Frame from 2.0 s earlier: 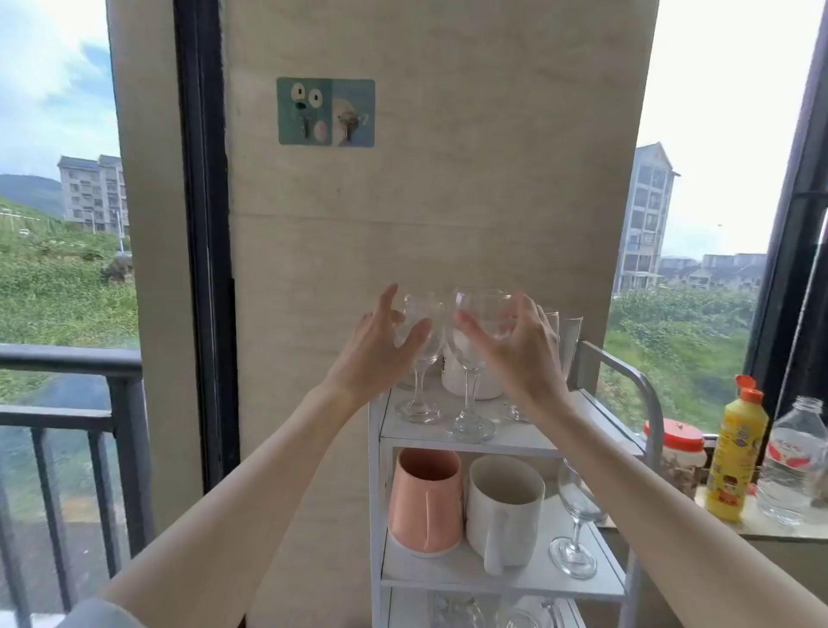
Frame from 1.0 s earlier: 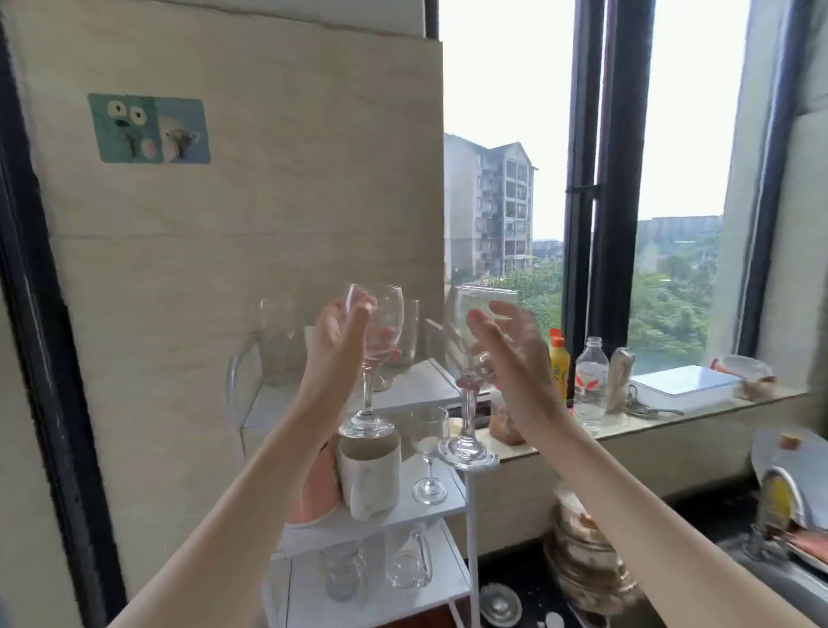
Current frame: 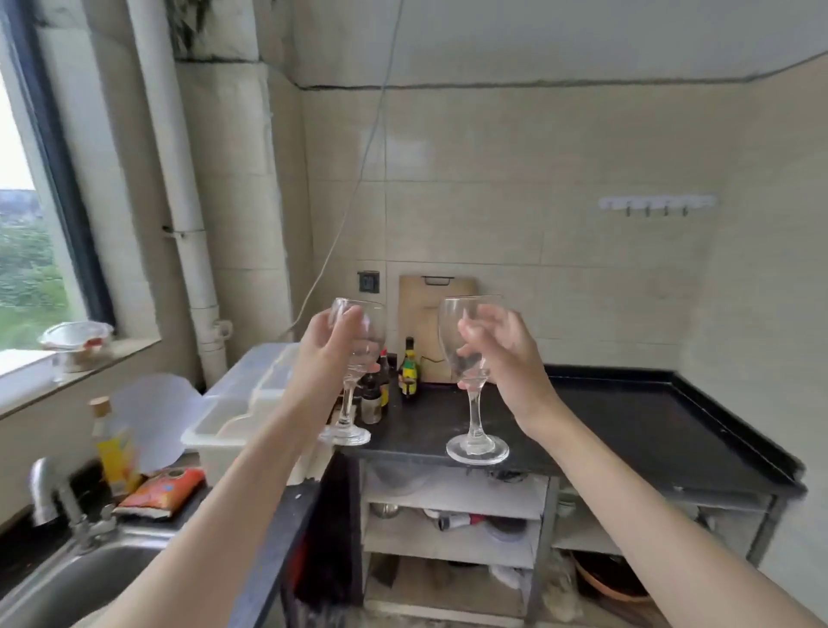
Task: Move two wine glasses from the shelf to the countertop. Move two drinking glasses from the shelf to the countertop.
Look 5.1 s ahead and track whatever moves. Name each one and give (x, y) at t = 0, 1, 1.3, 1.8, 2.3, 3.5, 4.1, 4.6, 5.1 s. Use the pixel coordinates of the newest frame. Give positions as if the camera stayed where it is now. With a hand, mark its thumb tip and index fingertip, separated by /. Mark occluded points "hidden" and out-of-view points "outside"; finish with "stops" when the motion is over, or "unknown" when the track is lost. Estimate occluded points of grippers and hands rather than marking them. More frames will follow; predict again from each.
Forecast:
small wine glass: (354, 363) (553, 340) (551, 343) (535, 359) (534, 364) stops
large wine glass: (474, 370) (616, 340) (600, 342) (567, 357) (554, 363) stops
left hand: (359, 308)/(363, 316) (564, 315)/(553, 320) (560, 326)/(547, 323) (544, 351)/(531, 344) (542, 357)/(530, 349) (541, 357)/(525, 344) (518, 513)/(475, 499) unknown
right hand: (460, 320)/(472, 305) (608, 315)/(617, 312) (591, 323)/(602, 318) (561, 350)/(570, 342) (549, 356)/(557, 349) (563, 352)/(552, 338) (518, 466)/(479, 440) outside unknown

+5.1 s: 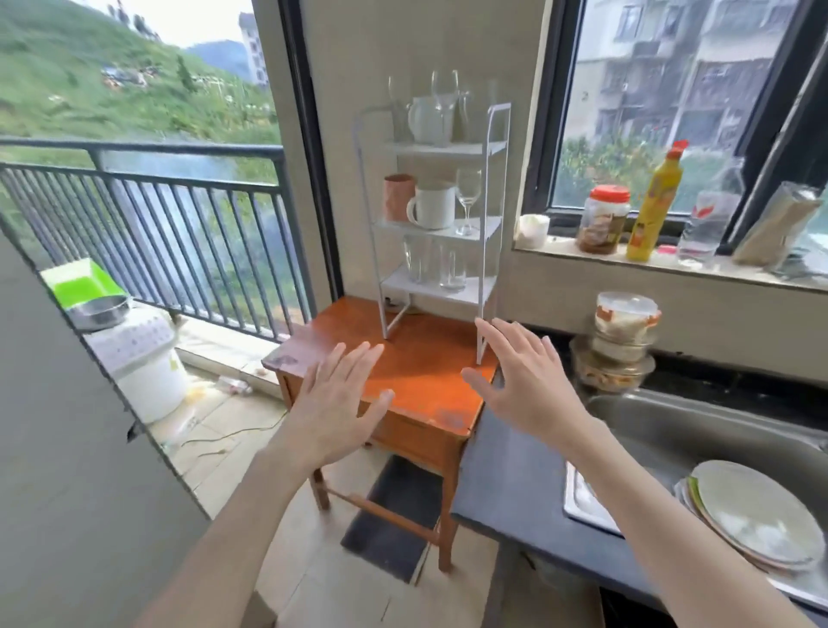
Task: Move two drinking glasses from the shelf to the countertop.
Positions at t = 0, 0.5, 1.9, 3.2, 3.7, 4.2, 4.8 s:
textured glass mug: (418, 260) (418, 260) (410, 284) hidden hidden hidden hidden
smooth glass mug: (452, 265) (452, 265) (450, 293) hidden hidden hidden hidden
left hand: (387, 386)/(379, 338) (389, 300)/(387, 280) (406, 280)/(399, 291) unknown
right hand: (464, 367)/(477, 314) (431, 292)/(445, 267) (457, 292)/(451, 306) unknown

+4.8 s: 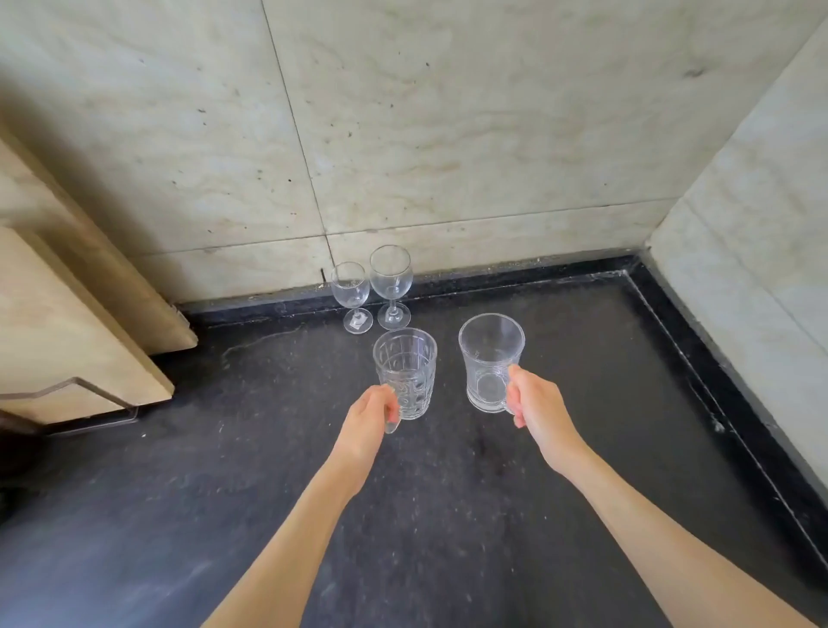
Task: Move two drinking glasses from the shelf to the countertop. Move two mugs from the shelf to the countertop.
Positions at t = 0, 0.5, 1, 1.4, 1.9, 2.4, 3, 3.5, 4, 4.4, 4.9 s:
textured glass mug: (406, 373) (435, 307) (438, 292) stops
smooth glass mug: (490, 361) (487, 295) stops
left hand: (389, 405)/(388, 416) (428, 324)/(440, 337) (444, 310)/(456, 316) (441, 377)/(418, 359) (264, 619)/(219, 559) unknown
right hand: (511, 371)/(529, 396) (503, 302)/(513, 320) (502, 297)/(499, 316) (528, 350)/(522, 336) (359, 547)/(333, 466) unknown

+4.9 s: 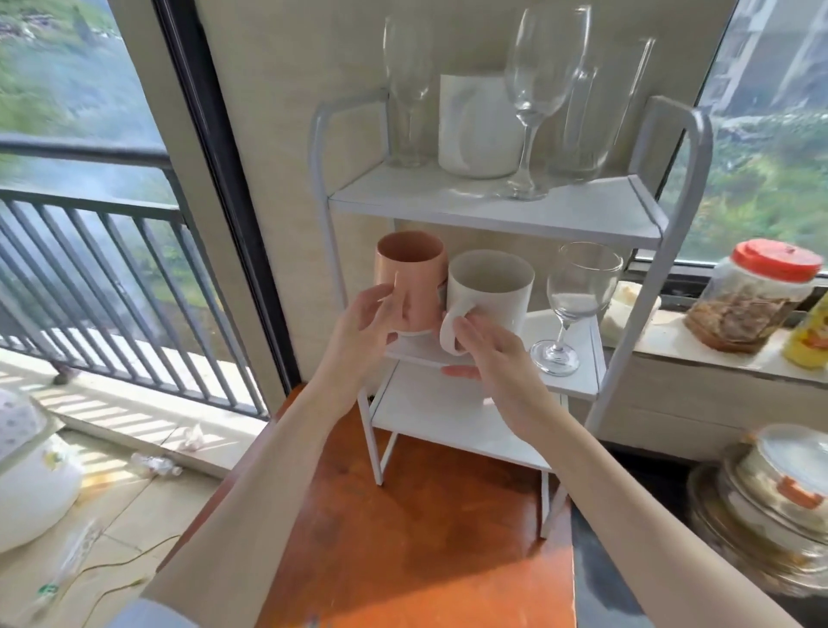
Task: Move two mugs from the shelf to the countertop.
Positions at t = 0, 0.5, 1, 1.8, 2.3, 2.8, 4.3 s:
pink ceramic mug: (411, 280) (406, 287) (383, 341) outside hidden hidden hidden
white ceramic mug: (488, 297) (490, 300) (479, 356) hidden hidden hidden hidden
left hand: (400, 290)/(401, 283) (397, 285)/(404, 295) (350, 340)/(370, 354) outside unknown
right hand: (453, 316)/(438, 322) (465, 307)/(455, 331) (477, 381)/(472, 418) unknown

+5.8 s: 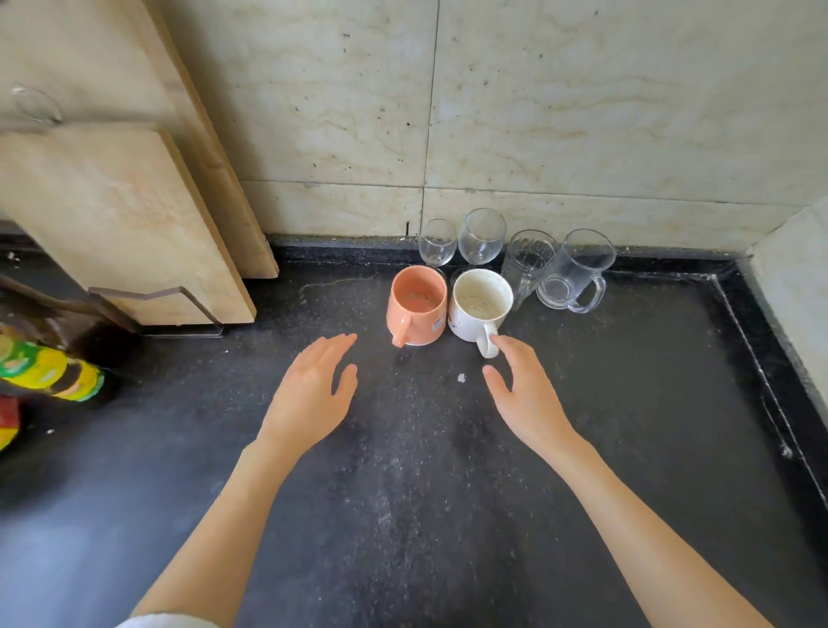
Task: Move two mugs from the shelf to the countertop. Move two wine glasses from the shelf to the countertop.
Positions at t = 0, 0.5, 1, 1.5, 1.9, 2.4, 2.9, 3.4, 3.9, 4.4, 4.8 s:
left hand: (353, 364)/(351, 330) (227, 591)/(188, 524) unknown
right hand: (486, 365)/(488, 334) (370, 502)/(347, 423) outside unknown

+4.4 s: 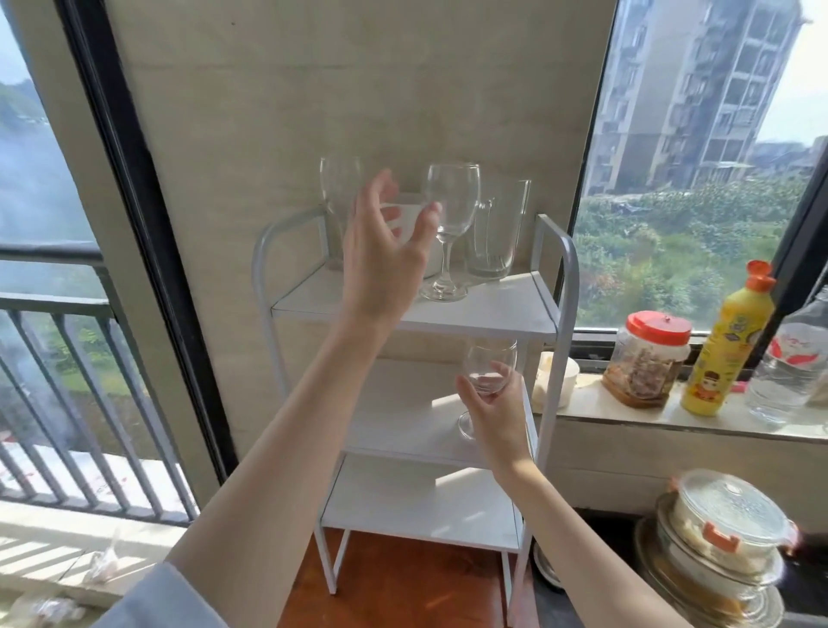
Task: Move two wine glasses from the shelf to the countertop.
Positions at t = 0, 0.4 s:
left hand: (434, 203)/(394, 173) (489, 187)/(432, 174)

